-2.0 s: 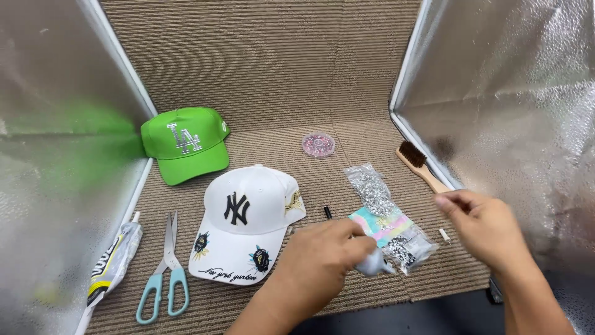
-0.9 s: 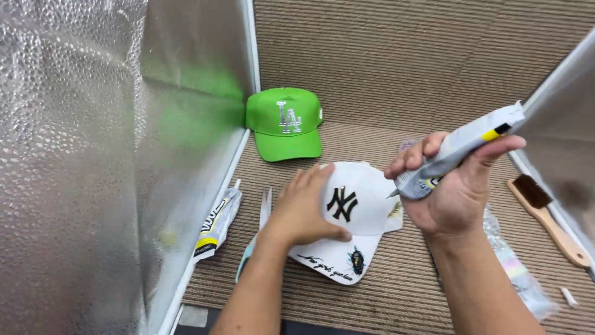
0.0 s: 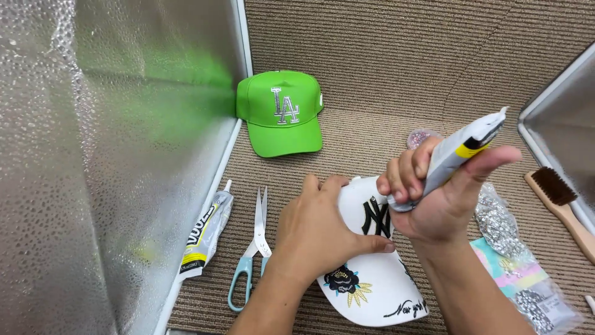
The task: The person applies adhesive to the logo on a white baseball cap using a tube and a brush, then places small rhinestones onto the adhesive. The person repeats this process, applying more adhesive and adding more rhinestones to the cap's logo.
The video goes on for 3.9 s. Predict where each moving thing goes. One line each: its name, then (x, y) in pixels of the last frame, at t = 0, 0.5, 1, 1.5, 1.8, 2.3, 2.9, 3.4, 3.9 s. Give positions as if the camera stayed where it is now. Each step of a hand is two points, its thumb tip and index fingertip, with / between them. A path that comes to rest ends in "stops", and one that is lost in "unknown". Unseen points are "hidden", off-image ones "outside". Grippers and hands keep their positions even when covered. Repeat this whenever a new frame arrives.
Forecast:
white NY baseball cap: (370, 248) (369, 249) (369, 250) (368, 250) (368, 250) (367, 250) (366, 250) (365, 251) (358, 252)
silver and yellow glue tube: (448, 158) (441, 157) (436, 157) (431, 157) (429, 157) (426, 157) (423, 157) (437, 125) (439, 136)
left hand: (393, 248)/(346, 177) (393, 247)/(345, 184) (394, 249)/(344, 189) (392, 248)/(342, 186) (393, 248)/(341, 185) (391, 248)/(343, 186) (391, 250)/(342, 192) (389, 250)/(336, 197) (382, 252)/(331, 206)
right hand: (509, 161)/(422, 181) (503, 157)/(421, 186) (490, 153)/(422, 191) (479, 150)/(420, 191) (477, 150)/(419, 192) (469, 148)/(414, 193) (464, 149)/(414, 193) (425, 166)/(412, 116) (408, 167)/(406, 118)

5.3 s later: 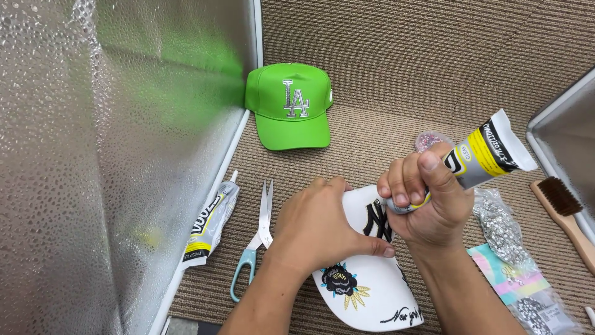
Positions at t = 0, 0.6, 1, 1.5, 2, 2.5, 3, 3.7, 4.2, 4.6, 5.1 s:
white NY baseball cap: (366, 253) (366, 254) (366, 254) (366, 254) (365, 254) (360, 249) (349, 240) (342, 228) (334, 230) stops
silver and yellow glue tube: (460, 166) (460, 165) (458, 162) (457, 163) (465, 160) (484, 140) (442, 230) (416, 256) stops
black rhinestone picker pen with blue tip: hidden hidden hidden hidden hidden hidden (458, 287) (553, 287) outside outside (594, 279)
left hand: (393, 256)/(345, 204) (394, 257)/(345, 205) (394, 256)/(344, 207) (395, 257)/(345, 206) (394, 256)/(343, 209) (380, 255)/(347, 184) (363, 250)/(339, 176) (357, 236)/(328, 161) (351, 239)/(324, 164) (364, 213)/(343, 145) (501, 318)/(487, 311)
right hand: (425, 159)/(430, 184) (416, 162)/(432, 183) (415, 160)/(430, 184) (415, 160)/(431, 184) (490, 157)/(433, 162) (529, 139)/(464, 122) (429, 215)/(448, 207) (504, 258)/(483, 266) outside/(582, 276) (567, 277)/(565, 280) (556, 274)/(558, 279)

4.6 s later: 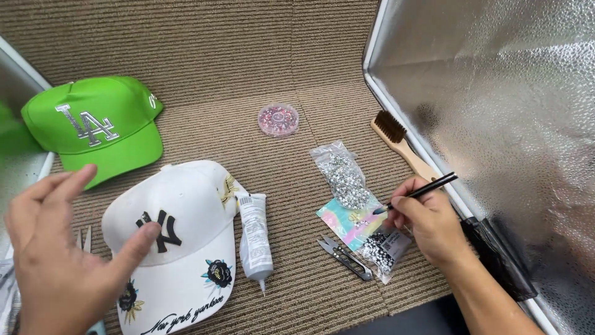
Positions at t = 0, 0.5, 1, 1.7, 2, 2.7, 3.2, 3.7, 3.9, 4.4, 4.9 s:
white NY baseball cap: (172, 247) (172, 247) (172, 247) (172, 247) (172, 247) (204, 254) (202, 261) stops
black rhinestone picker pen with blue tip: (416, 194) (410, 194) (400, 199) (405, 197) (413, 192) (272, 189) (214, 209) (213, 212) (212, 212) (207, 214) (203, 217)
left hand: (149, 231)/(87, 168) (333, 269)/(324, 267) (358, 278)/(336, 252) (356, 282)/(337, 249) (295, 236)/(282, 187) (172, 276)/(151, 193) stops
right hand: (396, 200)/(394, 203) (388, 201)/(389, 204) (380, 207)/(384, 215) (383, 203)/(386, 208) (393, 196)/(397, 200) (277, 181)/(266, 197) (201, 211)/(211, 209) (194, 213)/(204, 211) (192, 214)/(201, 211) (187, 215)/(196, 212) (182, 216)/(192, 216)

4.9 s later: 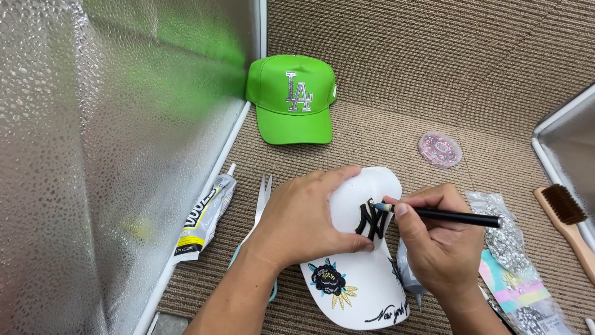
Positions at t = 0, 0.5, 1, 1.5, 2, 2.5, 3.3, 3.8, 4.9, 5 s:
black rhinestone picker pen with blue tip: (438, 214) (439, 216) (437, 217) (437, 219) (440, 219) (441, 220) (444, 219) (446, 216) (459, 212) (473, 208)
right hand: (398, 203)/(402, 206) (400, 205)/(404, 207) (397, 206)/(402, 206) (398, 207)/(403, 206) (400, 207)/(405, 207) (402, 208)/(407, 209) (405, 208)/(412, 209) (408, 205)/(415, 208) (422, 206)/(429, 205) (444, 201)/(443, 200)

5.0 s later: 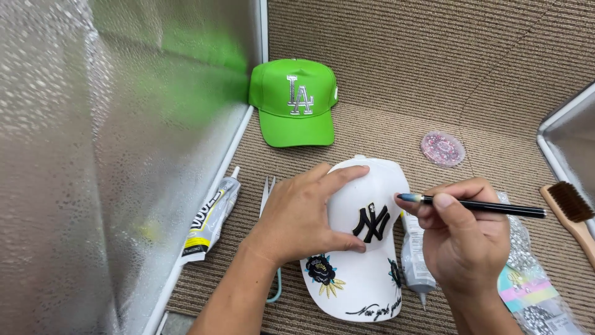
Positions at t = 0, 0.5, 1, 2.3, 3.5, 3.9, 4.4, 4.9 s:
black rhinestone picker pen with blue tip: (471, 205) (439, 201) (429, 199) (425, 211) (429, 213) (432, 214) (431, 214) (551, 190)
left hand: (363, 252)/(366, 170) (353, 200)/(355, 174) (354, 198)/(352, 173) (360, 223)/(358, 169) (356, 198)/(365, 167) (355, 199)/(366, 168) (354, 197)/(366, 167) (306, 155)/(317, 146)
right hand: (443, 199)/(442, 198) (418, 196)/(417, 195) (403, 196)/(404, 195) (391, 206)/(395, 206) (394, 206)/(399, 207) (396, 207)/(399, 207) (393, 207)/(400, 208) (507, 179)/(531, 203)

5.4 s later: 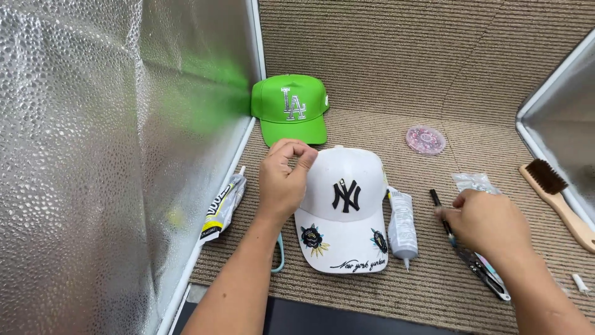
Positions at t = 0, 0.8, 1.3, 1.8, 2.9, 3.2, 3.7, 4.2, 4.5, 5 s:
silver and yellow glue tube: (402, 225) (591, 197) outside outside outside outside outside outside outside outside
left hand: (313, 150)/(312, 159) (295, 148)/(303, 143) (417, 265)/(427, 269) (467, 256)/(467, 230) (537, 238)/(532, 188) (542, 251)/(532, 190) (533, 255)/(527, 200) (529, 252)/(527, 203) stops
right hand: (435, 210)/(458, 214) outside/(571, 186) outside outside outside/(536, 211) (586, 188)/(527, 192) (582, 195)/(531, 230) (555, 187)/(530, 224) (548, 187)/(529, 221) (541, 188)/(524, 220)

